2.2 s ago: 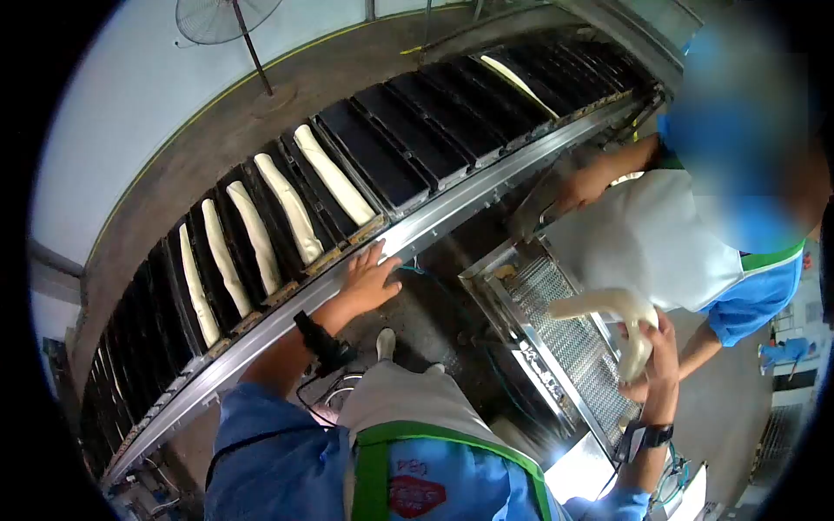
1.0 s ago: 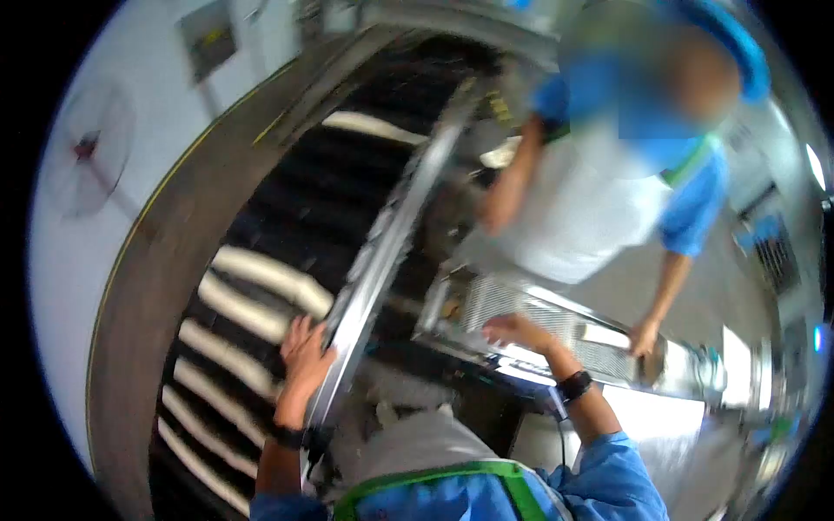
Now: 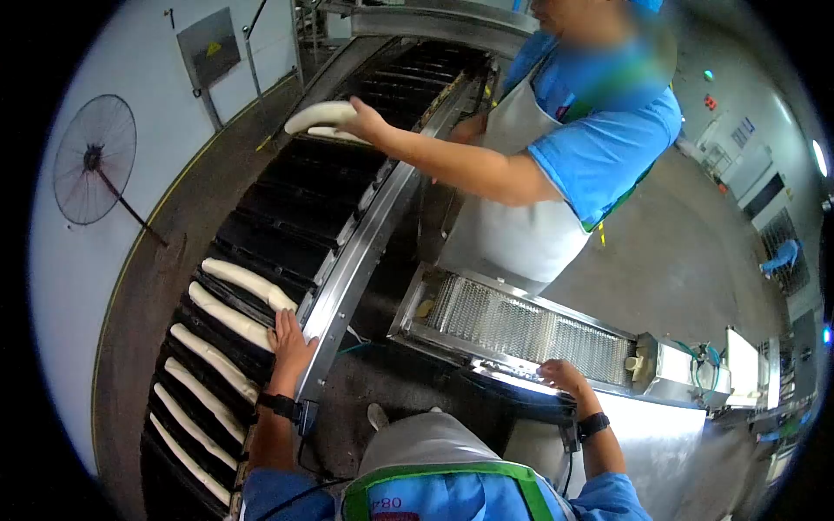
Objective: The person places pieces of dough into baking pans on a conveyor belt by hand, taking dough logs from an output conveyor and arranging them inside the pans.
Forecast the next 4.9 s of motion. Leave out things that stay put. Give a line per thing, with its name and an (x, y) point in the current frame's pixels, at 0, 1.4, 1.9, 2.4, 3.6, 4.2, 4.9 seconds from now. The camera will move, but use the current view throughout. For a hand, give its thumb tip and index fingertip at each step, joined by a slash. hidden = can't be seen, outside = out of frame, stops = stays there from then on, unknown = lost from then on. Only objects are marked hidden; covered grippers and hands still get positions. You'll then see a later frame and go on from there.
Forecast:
long pale dough log: hidden (591, 349) (563, 336) (442, 242) (242, 291) hidden hidden
long pale dough log: hidden hidden hidden hidden hidden (547, 211) (519, 164)
left hand: (313, 340)/(288, 311) (343, 369)/(328, 349) (336, 342)/(324, 326) (304, 328)/(288, 315) (272, 313)/(270, 317) (341, 213)/(337, 212) (397, 211)/(391, 209)
right hand: (539, 370)/(539, 372) (609, 364)/(617, 348) (592, 352)/(594, 340) (450, 243)/(440, 240) (440, 198)/(436, 204) (558, 221)/(560, 208) (531, 168)/(524, 158)

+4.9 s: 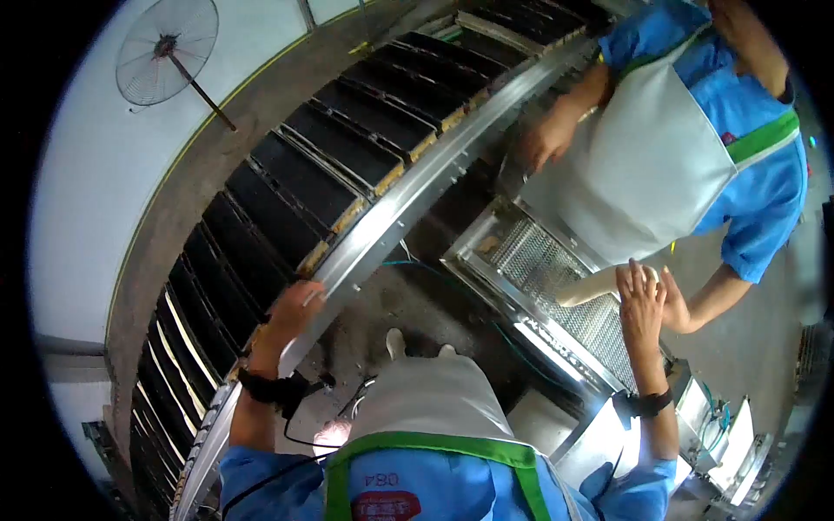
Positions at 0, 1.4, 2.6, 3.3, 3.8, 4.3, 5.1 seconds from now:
long pale dough log: (612, 280) (321, 174) (357, 184) (341, 189) stops
long pale dough log: hidden hidden hidden (689, 311) (674, 315) (675, 280) (356, 141)
black multi-slot baking pan: (378, 111) (378, 111) (428, 113) (435, 122) (449, 123) (414, 131) (389, 130)
left hand: (320, 299)/(320, 287) (333, 216)/(325, 199) (383, 190)/(384, 191) (381, 204)/(376, 193) (397, 213)/(392, 196) (357, 212)/(358, 202) (351, 201)/(337, 187)
right hand: (630, 297)/(629, 270) (369, 179)/(377, 175) (540, 176)/(540, 176) (627, 279)/(623, 282) (668, 327)/(684, 316) (672, 292)/(675, 280) (427, 195)/(426, 170)

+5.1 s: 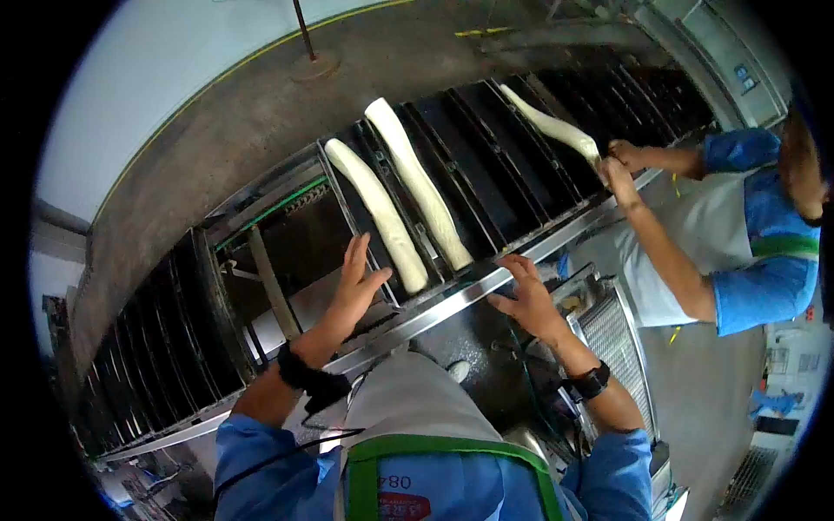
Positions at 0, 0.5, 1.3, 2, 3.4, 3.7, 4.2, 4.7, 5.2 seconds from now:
long pale dough log: (417, 180) (404, 184) (434, 203) (403, 168) (427, 147) stops
long pale dough log: hidden hidden (717, 370) (724, 356) (482, 129) (544, 143) (534, 138) (525, 132) (514, 127)
long pale dough log: hidden hidden hidden hidden hidden (732, 369) (743, 339) (754, 296) (761, 231)
black multi-slot baking pan: (463, 176) (451, 154) stops
left hand: (385, 269)/(369, 234) (414, 207)/(404, 206) (463, 182)/(455, 177) (396, 169)/(390, 169) (471, 169)/(480, 158) (521, 185)/(524, 181) unknown
right hand: (492, 300)/(500, 263) (586, 323)/(583, 312) (668, 327)/(671, 324) (725, 355)/(725, 345) (658, 281)/(648, 259) (671, 312)/(667, 297) unknown

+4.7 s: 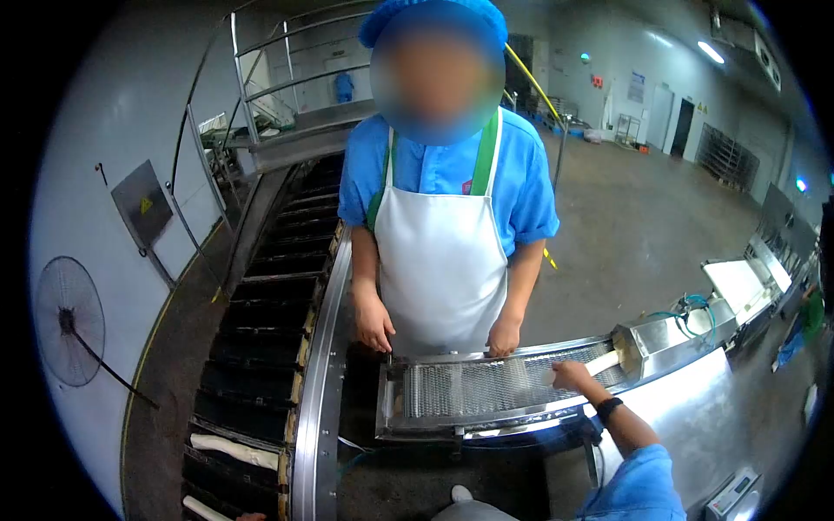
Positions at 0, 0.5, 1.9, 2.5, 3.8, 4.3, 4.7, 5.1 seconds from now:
long pale dough log: (221, 514) (224, 514) hidden hidden outside stops
long pale dough log: (443, 419) (314, 434) hidden hidden (224, 506) stops
long pale dough log: hidden hidden (625, 393) (625, 393) (532, 408) (491, 405) (576, 447) (634, 452)

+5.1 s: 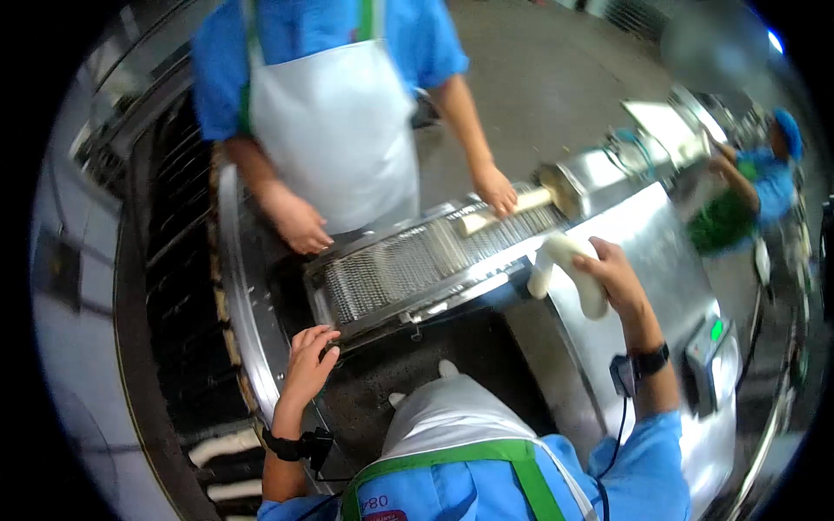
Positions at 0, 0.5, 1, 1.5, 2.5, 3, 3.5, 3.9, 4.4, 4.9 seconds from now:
long pale dough log: (564, 254) (440, 223) (317, 217) (170, 192) (196, 300) stops
long pale dough log: hidden hidden hidden hidden (477, 184) (473, 173) (222, 132) (174, 246) (188, 275) (202, 276)
black multi-slot baking pan: hidden hidden hidden (153, 240) (203, 231) (200, 216) (177, 216) (172, 219) (171, 238) (171, 237)
left hand: (334, 350)/(333, 336) (282, 387)/(278, 376) (250, 400)/(248, 390) (209, 424)/(204, 414) (231, 301)/(222, 308) (229, 287)/(223, 294) (225, 291)/(219, 296) (230, 290)/(222, 292) (234, 306)/(228, 303) (230, 308)/(225, 304)
right hand: (576, 259)/(573, 253) (456, 222)/(457, 219) (314, 208)/(325, 206) (162, 197)/(171, 191) (487, 189)/(484, 175) (504, 171)/(500, 161) (243, 129)/(248, 131) (195, 204)/(200, 207) (216, 271)/(213, 273) (226, 269)/(227, 267)

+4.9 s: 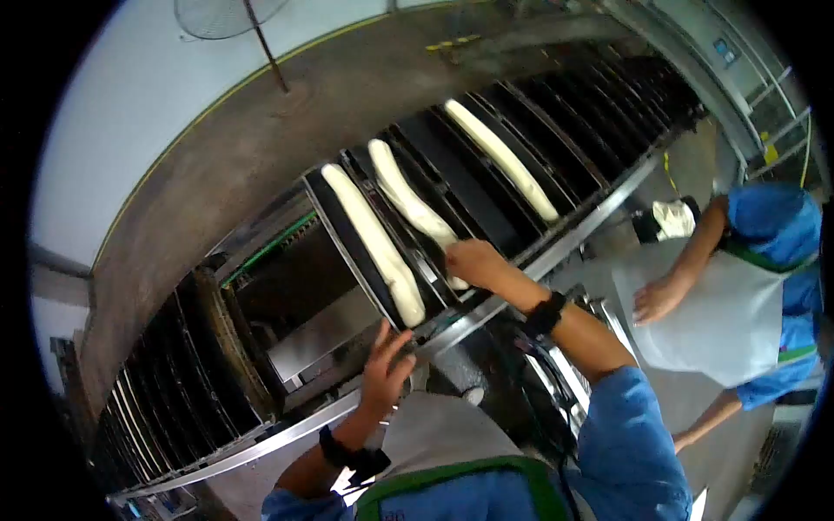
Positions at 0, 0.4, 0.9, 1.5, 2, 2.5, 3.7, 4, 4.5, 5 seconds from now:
long pale dough log: (409, 204) (417, 212) (385, 193) stops
long pale dough log: hidden hidden hidden (660, 473) (661, 453) (725, 387) (625, 185) stops
long pale dough log: hidden hidden hidden hidden hidden hidden hidden (733, 395) (733, 395) (714, 371)
black multi-slot baking pan: (463, 185) (511, 210) (497, 216) (490, 210) (502, 215) (525, 185) (625, 184) stops
left hand: (411, 362)/(409, 337) (411, 352)/(418, 335) (396, 339)/(400, 318) (392, 326)/(394, 311) (416, 338)/(403, 313) (500, 281)/(493, 256) (638, 239)/(635, 230) (663, 263)/(662, 257) (685, 290)/(683, 286) (662, 279)/(659, 271)
right hand: (451, 269)/(454, 264) (486, 315)/(488, 290) (611, 460)/(617, 453) (628, 474)/(636, 470) (656, 457)/(662, 448) (754, 393)/(755, 380) (681, 315)/(677, 307) (677, 370)/(676, 369) (677, 398)/(678, 398) (691, 378)/(698, 368)

